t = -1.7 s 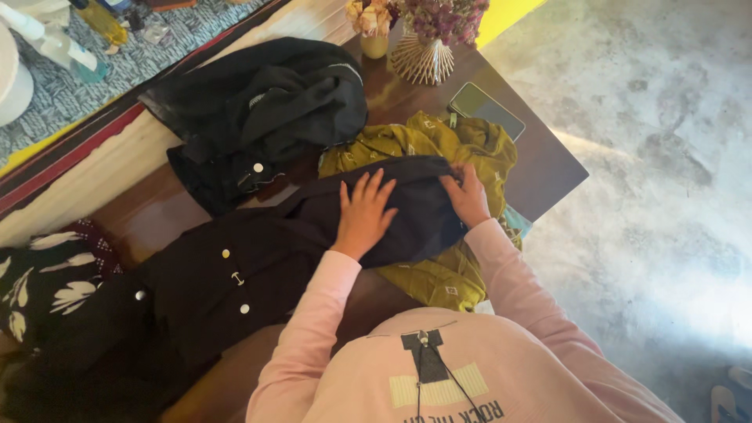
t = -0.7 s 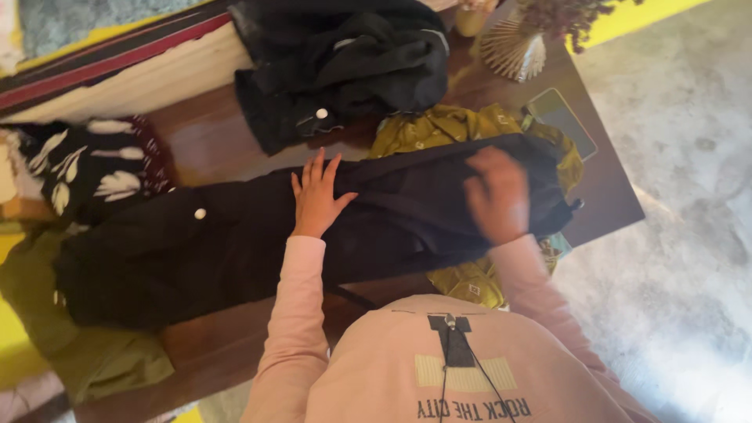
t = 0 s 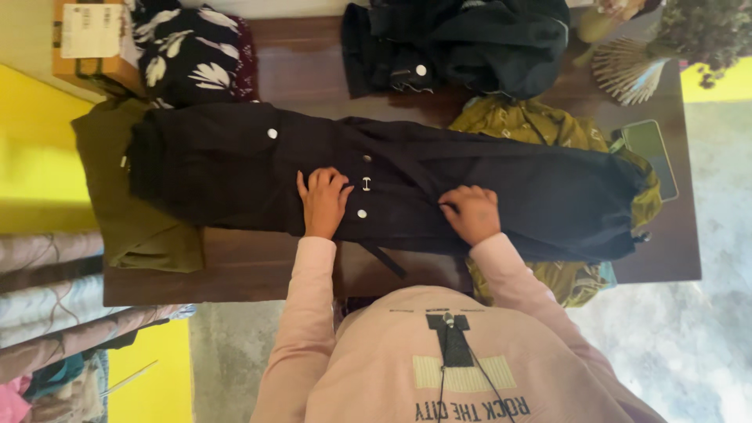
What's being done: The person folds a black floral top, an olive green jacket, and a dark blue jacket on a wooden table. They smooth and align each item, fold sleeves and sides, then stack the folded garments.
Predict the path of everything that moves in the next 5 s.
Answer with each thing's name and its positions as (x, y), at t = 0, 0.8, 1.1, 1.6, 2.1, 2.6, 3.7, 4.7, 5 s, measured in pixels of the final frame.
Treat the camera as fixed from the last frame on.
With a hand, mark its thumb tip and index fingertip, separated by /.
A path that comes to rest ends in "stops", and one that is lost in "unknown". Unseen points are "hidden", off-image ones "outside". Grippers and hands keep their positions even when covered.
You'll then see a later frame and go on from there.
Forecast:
dark navy garment with metal buttons: (388, 186) (418, 180) (419, 176) (400, 161) (379, 162) (365, 166) (341, 173) (377, 168) (386, 173)
left hand: (354, 186)/(346, 179) (219, 155)/(188, 138) (168, 148)/(154, 146) (218, 188)/(188, 165) (177, 162)/(171, 157) (155, 149)/(148, 155) (164, 140)/(156, 124) (160, 139)/(141, 103) (159, 131)/(121, 83)
right hand: (439, 206)/(441, 199) (468, 131)/(470, 126) (485, 118)/(491, 114) (363, 209)/(367, 188) (371, 191)/(370, 184) (343, 212)/(350, 208) (195, 144)/(182, 109) (290, 193)/(298, 158) (310, 187)/(316, 158)

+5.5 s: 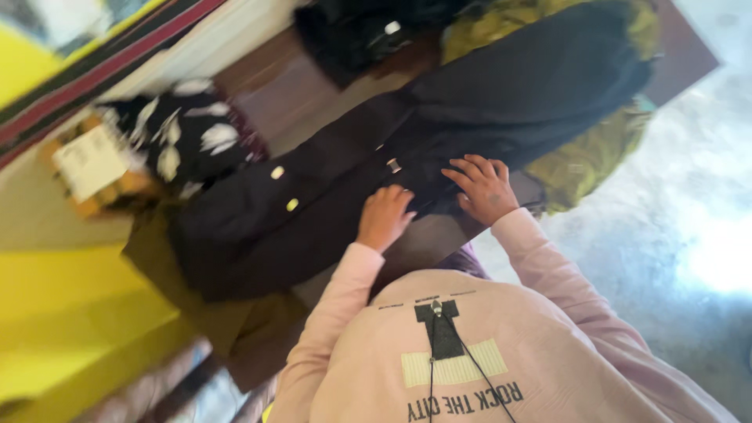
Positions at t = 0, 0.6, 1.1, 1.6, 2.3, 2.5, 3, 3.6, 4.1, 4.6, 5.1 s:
dark navy garment with metal buttons: (417, 143) (413, 176) (416, 165) (420, 175) (407, 180) (409, 177) (405, 179) (425, 182) (426, 178) (447, 173) (451, 150)
left hand: (413, 216)/(410, 198) (475, 218)/(471, 200) (487, 216)/(476, 206) (477, 209)/(474, 209) (472, 185)/(469, 182) (466, 194)/(461, 194) (464, 199)/(454, 179) (491, 200)/(484, 192) (517, 203)/(510, 203) (572, 69)/(564, 59) (649, 26)/(645, 18)
right hand: (464, 196)/(450, 173) (496, 121)/(494, 99) (473, 73)/(473, 48) (469, 93)/(470, 85) (489, 109)/(498, 96) (497, 105)/(498, 101) (494, 192)/(490, 165) (592, 100)/(595, 90) (645, 26)/(653, 14) (679, 47)/(689, 44) (679, 96)/(701, 81)

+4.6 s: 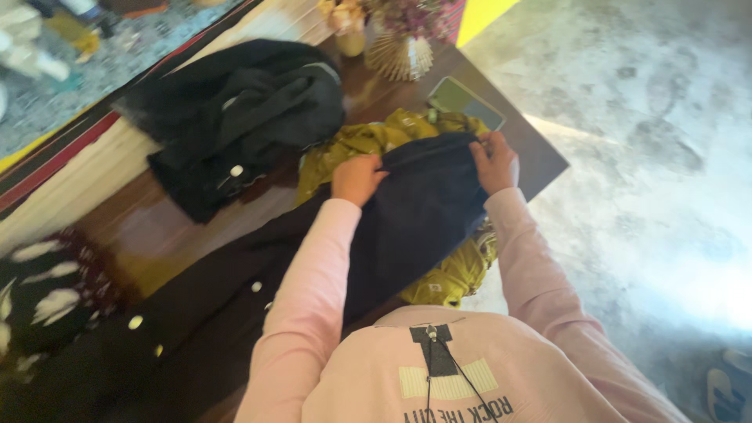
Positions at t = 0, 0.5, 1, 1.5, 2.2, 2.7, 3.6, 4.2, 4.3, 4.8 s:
dark navy garment with metal buttons: (294, 288) (295, 264) (298, 247) (290, 260) (274, 270) (274, 269) (277, 267) (269, 266) (273, 265) (276, 261)
left hand: (387, 175)/(380, 165) (448, 125)/(447, 118) (461, 120)/(456, 128) (402, 152)/(393, 141) (331, 217)/(315, 181) (341, 270)/(334, 247) (280, 307)/(253, 301) (235, 339)/(216, 336) (240, 343)/(226, 343) (233, 347)/(221, 346)
right hand: (470, 145)/(481, 138) (487, 181)/(500, 167) (502, 180)/(508, 169) (485, 188)/(495, 171) (357, 189)/(357, 169) (296, 168)/(304, 162) (249, 232)/(230, 222) (197, 280)/(173, 268) (195, 293)/(168, 284) (174, 278)/(160, 263)

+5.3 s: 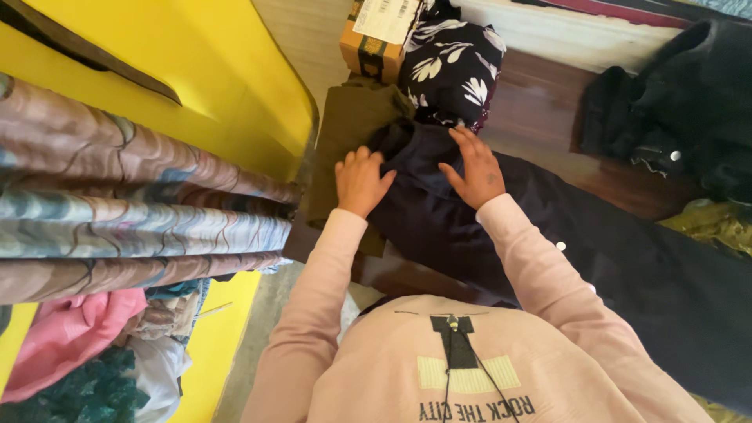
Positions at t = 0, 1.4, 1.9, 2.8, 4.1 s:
dark navy garment with metal buttons: (576, 264) (574, 265) (576, 270) (578, 270) (589, 298)
left hand: (393, 174)/(378, 164) (410, 208)/(423, 175) (496, 240)/(515, 203) (583, 342)/(592, 322) outside
right hand: (441, 167)/(452, 131) (411, 250)/(408, 218) (526, 288)/(542, 264) (673, 273)/(667, 240) outside

